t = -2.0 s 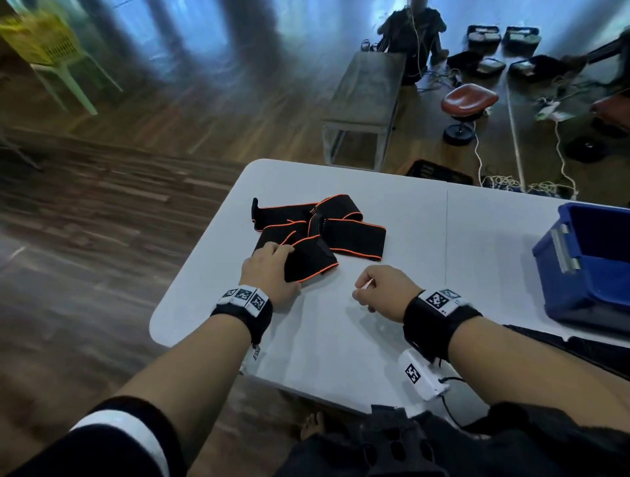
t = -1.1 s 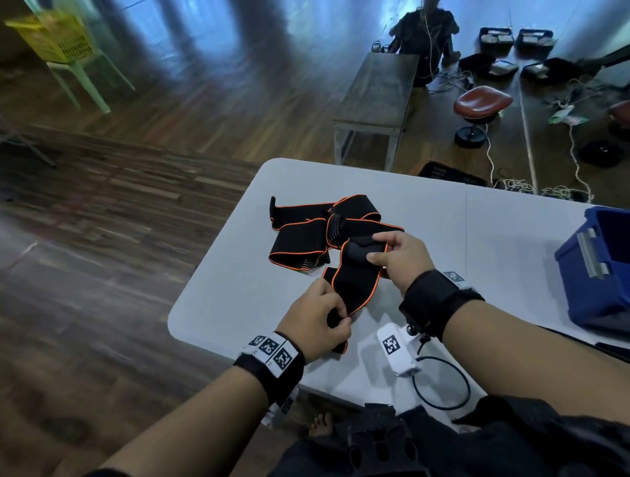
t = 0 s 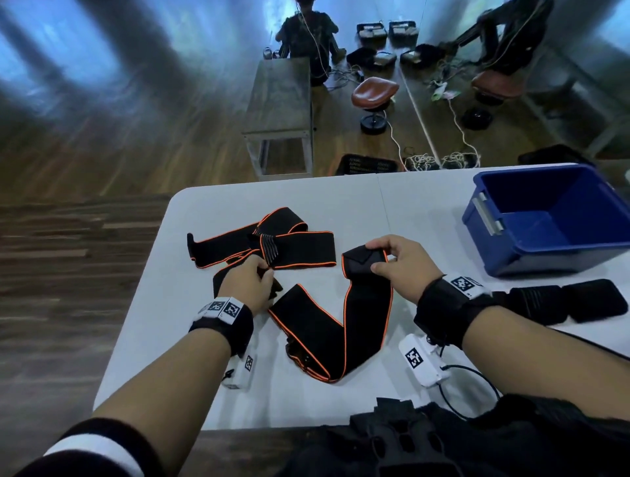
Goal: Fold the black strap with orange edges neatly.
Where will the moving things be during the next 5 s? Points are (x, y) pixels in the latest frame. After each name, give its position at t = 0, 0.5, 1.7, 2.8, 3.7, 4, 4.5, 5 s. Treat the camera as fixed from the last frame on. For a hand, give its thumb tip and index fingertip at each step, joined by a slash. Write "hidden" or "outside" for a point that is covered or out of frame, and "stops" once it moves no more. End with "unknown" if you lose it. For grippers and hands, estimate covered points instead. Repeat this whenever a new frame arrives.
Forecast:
black strap with orange edges: (346, 329) (346, 331) (310, 289) (416, 207) (465, 212) (439, 226) (432, 115) (402, 282)
black strap with orange edges: (241, 278) (260, 289) (236, 282) hidden hidden hidden (315, 299) (315, 299)
left hand: (270, 270)/(265, 268) (268, 268)/(254, 256) (227, 254)/(221, 233) (388, 123)/(386, 82) (448, 169)/(460, 108) (415, 166)/(429, 150) (414, 150)/(409, 90) (388, 355)/(390, 348)
right hand: (376, 267)/(367, 249) (374, 269)/(365, 250) (319, 232)/(310, 206) (431, 149)/(441, 96) (483, 142)/(482, 101) (448, 165)/(444, 136) (454, 139)/(465, 78) (426, 359)/(419, 345)

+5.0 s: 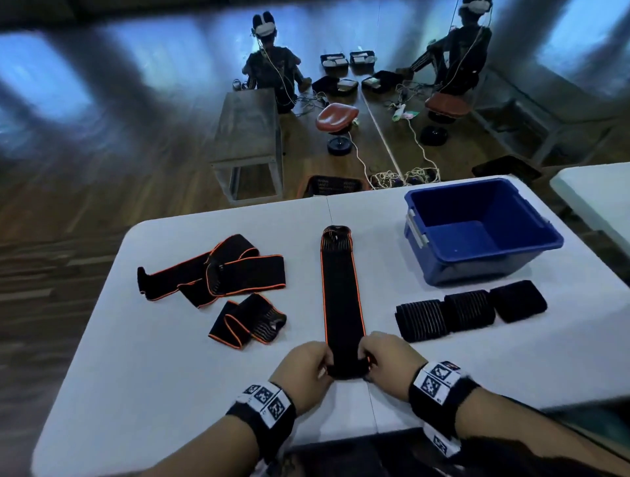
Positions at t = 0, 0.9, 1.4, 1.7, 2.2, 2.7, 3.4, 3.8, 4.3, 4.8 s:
black strap with orange edges: (342, 300) (346, 299) (339, 301) (338, 300) (338, 302) (343, 300) (342, 306) (344, 305) (346, 301) (351, 319)
left hand: (330, 373)/(331, 365) (340, 358)/(337, 351) (341, 350)/(329, 345) (344, 348)/(333, 346) (343, 372)/(334, 341) (331, 346)/(332, 355) (336, 352)/(334, 344) (334, 358)/(338, 345) (335, 348)/(327, 331) (337, 348)/(332, 336)
right hand: (367, 373)/(361, 360) (359, 361)/(362, 359) (359, 350)/(370, 349) (361, 351)/(361, 340) (365, 368)/(360, 334) (363, 342)/(372, 360) (362, 345)/(368, 335) (356, 350)/(365, 340) (360, 349)/(367, 352) (361, 347)/(384, 365)

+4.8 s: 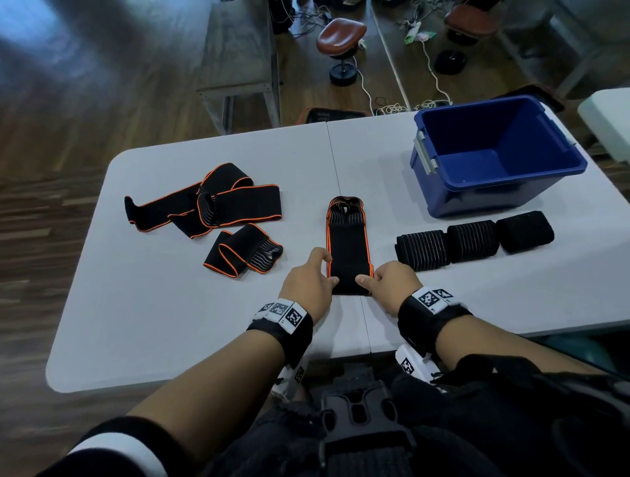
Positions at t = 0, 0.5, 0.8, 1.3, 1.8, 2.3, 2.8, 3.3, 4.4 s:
black strap with orange edges: (348, 247) (347, 247) (355, 252) (351, 257) (349, 246) (350, 254) (348, 265) (375, 298) (558, 280)
left hand: (334, 275)/(328, 264) (337, 281)/(335, 264) (329, 297)/(339, 274) (329, 298)/(335, 270) (337, 275)/(334, 280) (338, 262)/(325, 287) (333, 267)/(324, 281) (363, 305)/(354, 306) (416, 263)/(418, 243)
right hand: (358, 275)/(380, 291) (357, 277)/(365, 264) (349, 302)/(364, 275) (367, 303)/(366, 266) (369, 272)/(368, 278) (368, 259)/(377, 286) (364, 265)/(376, 270) (377, 305)/(398, 285) (545, 293)/(587, 288)

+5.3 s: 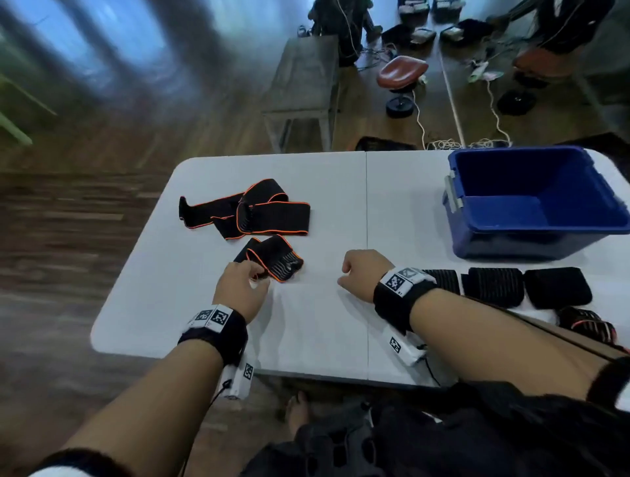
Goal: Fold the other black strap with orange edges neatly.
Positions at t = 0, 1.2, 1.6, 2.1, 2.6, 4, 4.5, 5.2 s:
black strap with orange edges: (271, 258) (272, 254) (272, 231) (315, 165) (326, 169) (326, 191) (338, 183) (326, 209)
black strap with orange edges: (246, 211) (253, 210) (245, 206) (231, 154) (145, 146) stops
left hand: (267, 281)/(262, 273) (248, 215)/(237, 206) (252, 186)/(247, 175) (252, 105)/(247, 84) (287, 87)/(292, 64) (290, 100)/(273, 104) (330, 149)/(320, 119) (313, 181)/(317, 127)
right hand: (342, 277)/(345, 273) (306, 226)/(308, 238) (303, 184)/(300, 190) (309, 74)/(297, 71) (336, 80)/(333, 70) (346, 137)/(342, 142) (348, 111)/(337, 123) (322, 264)/(324, 222)

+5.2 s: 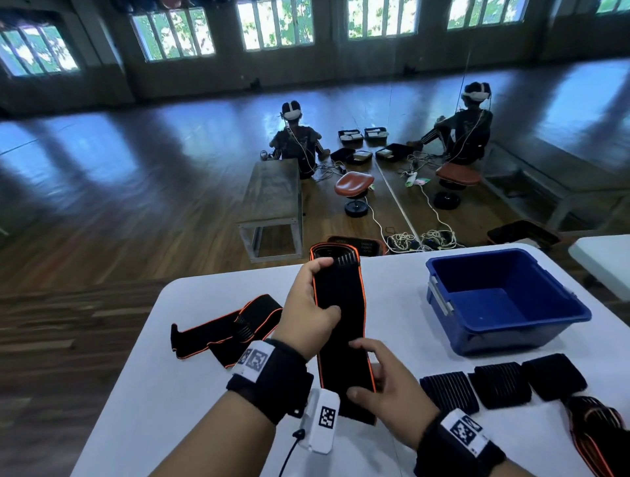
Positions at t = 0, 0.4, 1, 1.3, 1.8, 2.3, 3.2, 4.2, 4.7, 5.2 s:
black strap with orange edges: (344, 332) (352, 403) (355, 391) (355, 388) (355, 386) (354, 388) (347, 379) (356, 383) (355, 379) (353, 375)
left hand: (334, 311)/(332, 264) (327, 348)/(332, 317) (334, 343)/(337, 322) (332, 387)/(347, 379) outside/(357, 439) outside (343, 443)/(335, 427) (353, 433)/(351, 440) (352, 462)/(352, 426) (350, 421)/(334, 422)
right hand: (353, 393)/(348, 348) (383, 473)/(360, 425) (383, 453)/(381, 440) (383, 448)/(382, 437) (377, 463)/(371, 459) outside/(381, 472) (371, 438)/(372, 407) (376, 433)/(385, 434) (380, 455)/(376, 429) (376, 416)/(380, 404)

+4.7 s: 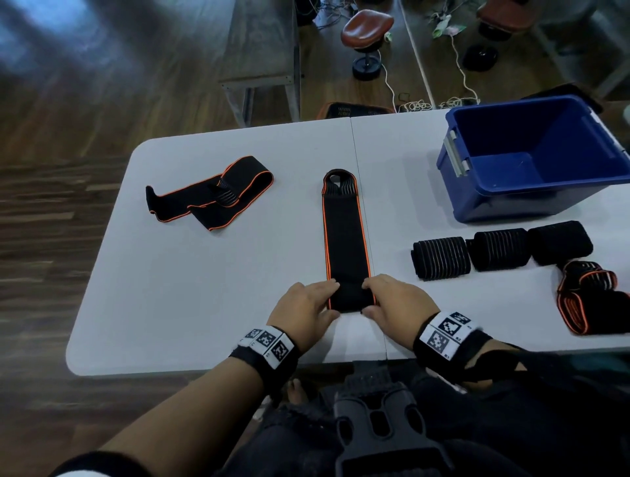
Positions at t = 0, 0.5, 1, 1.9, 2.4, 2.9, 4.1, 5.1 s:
black strap with orange edges: (345, 241) (344, 237) (342, 238) (342, 244) (342, 244) (347, 254) (347, 266) (389, 302)
left hand: (336, 310)/(339, 282) (337, 278)/(321, 279) (331, 274)/(332, 262) (332, 271)/(321, 289) (334, 271)/(330, 253) (321, 288)/(331, 260) (336, 282)/(328, 280) (380, 311)/(353, 315)
right hand: (364, 305)/(362, 285) (364, 274)/(369, 264) (356, 278)/(361, 255) (361, 269)/(376, 290) (362, 269)/(358, 253) (356, 299)/(361, 256) (357, 277)/(363, 265) (377, 323)/(403, 295)

